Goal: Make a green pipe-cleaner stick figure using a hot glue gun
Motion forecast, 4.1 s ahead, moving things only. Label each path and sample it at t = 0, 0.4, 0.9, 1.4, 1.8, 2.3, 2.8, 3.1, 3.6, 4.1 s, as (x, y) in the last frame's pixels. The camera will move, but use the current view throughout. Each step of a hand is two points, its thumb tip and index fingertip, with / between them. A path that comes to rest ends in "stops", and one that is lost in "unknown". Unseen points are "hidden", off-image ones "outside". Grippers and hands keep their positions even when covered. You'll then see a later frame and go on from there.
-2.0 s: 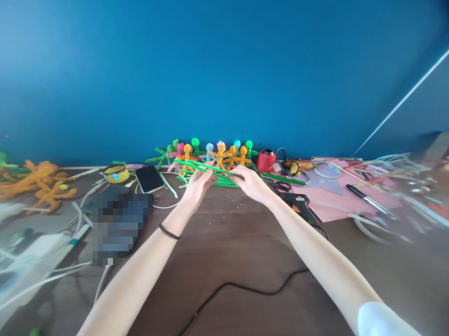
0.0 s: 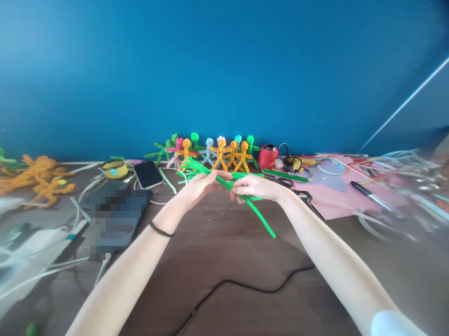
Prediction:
bunch of green pipe cleaners: (226, 183) (231, 185) (241, 174) (233, 189) (229, 189) (228, 188) (229, 199) (229, 201) (230, 197) (230, 197)
left hand: (218, 171)/(230, 175) (217, 167)/(228, 174) (224, 173)/(229, 176) (227, 191)/(232, 200) (229, 189)/(230, 197) (230, 183)/(232, 187) (233, 182)/(239, 184) (241, 189)/(242, 183) (240, 192)/(238, 174) (240, 193)/(237, 176)
right hand: (231, 191)/(233, 202) (232, 190)/(238, 198) (237, 175)/(245, 186) (228, 193)/(235, 201) (230, 195)/(234, 196) (228, 184)/(235, 188) (224, 179)/(231, 182) (225, 178)/(232, 181) (228, 173)/(234, 175) (228, 173)/(234, 176)

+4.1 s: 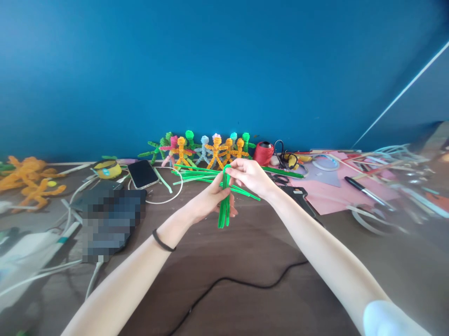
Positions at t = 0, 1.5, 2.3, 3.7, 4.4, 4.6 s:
bunch of green pipe cleaners: (225, 195) (220, 197) (224, 192) (218, 191) (213, 204) (214, 204)
left hand: (235, 190)/(232, 173) (227, 192)/(226, 199) (235, 191)/(227, 201) (229, 180)/(222, 193) (228, 182)/(229, 195) (229, 182)/(223, 195)
right hand: (222, 170)/(228, 174) (228, 173)/(230, 179) (230, 182)/(226, 180) (226, 169)/(229, 178) (223, 173)/(234, 183) (223, 173)/(229, 184)

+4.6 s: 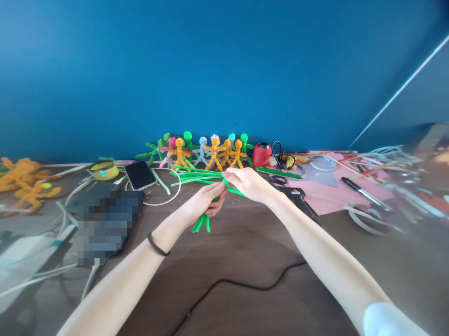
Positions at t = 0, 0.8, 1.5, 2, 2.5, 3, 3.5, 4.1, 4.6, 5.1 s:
bunch of green pipe cleaners: (212, 205) (212, 205) (214, 194) (217, 196) (218, 198) (220, 186) (220, 191) (219, 191) (217, 193) (219, 196)
left hand: (227, 184)/(221, 197) (230, 189)/(222, 203) (222, 179)/(223, 187) (218, 178)/(221, 184) (218, 175)/(214, 180) (217, 181)/(216, 181) (215, 181)/(213, 178) (217, 178)/(215, 178) (215, 183)/(213, 185) (216, 184)/(220, 182)
right hand: (222, 175)/(228, 185) (221, 181)/(237, 188) (221, 177)/(227, 178) (222, 176)/(223, 178) (223, 179)/(223, 179) (225, 179)/(222, 176) (220, 180)/(222, 184) (223, 181)/(221, 173) (221, 182)/(220, 174) (221, 182)/(218, 175)

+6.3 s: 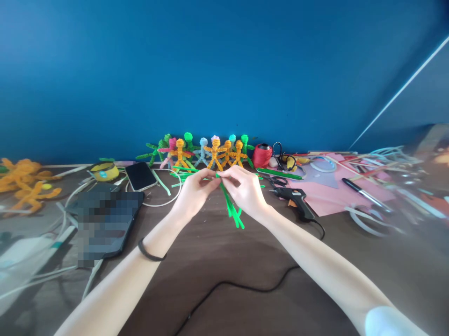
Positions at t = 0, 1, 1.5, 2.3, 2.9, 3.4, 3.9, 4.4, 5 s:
bunch of green pipe cleaners: (227, 197) (221, 192) (218, 195) (216, 198) (217, 192) (217, 196) (224, 189) (227, 189) (223, 187)
left hand: (225, 179)/(222, 180) (220, 180)/(225, 178) (218, 178)/(216, 186) (216, 183)/(211, 191) (215, 183)/(212, 190) (211, 182)/(213, 191) (213, 182)/(215, 191) (218, 179)/(218, 187) (215, 186)/(220, 190)
right hand: (222, 178)/(217, 180) (222, 179)/(216, 179) (221, 179)/(213, 178) (218, 180)/(222, 182) (215, 179)/(223, 184) (217, 183)/(219, 183) (219, 186)/(220, 186) (223, 185)/(225, 183) (228, 189)/(218, 190)

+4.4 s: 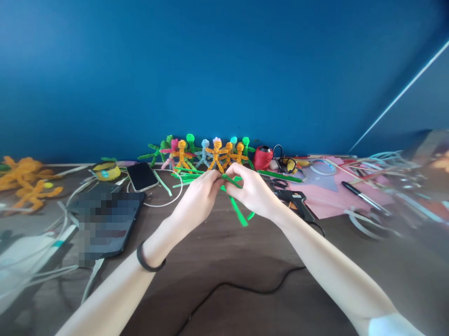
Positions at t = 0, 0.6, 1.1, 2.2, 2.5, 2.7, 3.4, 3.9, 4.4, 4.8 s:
bunch of green pipe cleaners: (230, 190) (227, 188) (228, 190) (216, 178) (212, 182) (211, 184) (197, 196) (208, 197) (212, 207) (217, 206)
left hand: (221, 180)/(222, 188) (219, 187)/(223, 191) (220, 190)/(223, 196) (207, 179)/(205, 191) (207, 177)/(202, 187) (205, 173)/(207, 184) (202, 163)/(205, 173) (222, 179)/(220, 196) (226, 182)/(228, 196) (228, 182)/(233, 193)
right hand: (226, 186)/(228, 184) (232, 190)/(221, 191) (236, 190)/(230, 196) (218, 182)/(224, 193) (210, 193)/(213, 206) (206, 196)/(211, 209) (201, 227)/(209, 236) (219, 180)/(221, 181) (222, 176)/(229, 182) (224, 175)/(233, 182)

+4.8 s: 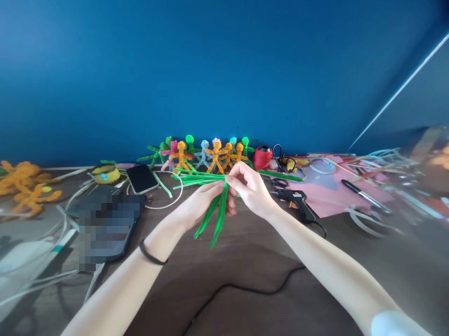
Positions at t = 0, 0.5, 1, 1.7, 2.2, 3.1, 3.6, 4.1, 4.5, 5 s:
bunch of green pipe cleaners: (218, 207) (217, 204) (214, 199) (216, 204) (215, 202) (213, 204) (205, 196) (193, 196) (192, 197) (190, 198)
single green pipe cleaner: (237, 194) (237, 194) (237, 194) (237, 194) (237, 194) (237, 194) (237, 194) (236, 181) (237, 173) (257, 156)
left hand: (229, 183)/(233, 194) (235, 191)/(231, 205) (226, 184)/(225, 196) (228, 188)/(227, 196) (225, 188)/(225, 196) (226, 190)/(227, 198) (216, 182)/(217, 191) (202, 180)/(203, 184) (200, 180)/(201, 184) (198, 184)/(199, 189)
right hand: (224, 176)/(233, 183) (226, 175)/(236, 181) (223, 179)/(226, 182) (226, 176)/(231, 182) (225, 184)/(228, 185) (223, 187)/(225, 188) (230, 176)/(226, 180) (239, 183)/(235, 186) (244, 173)/(238, 173) (279, 141)/(273, 144)

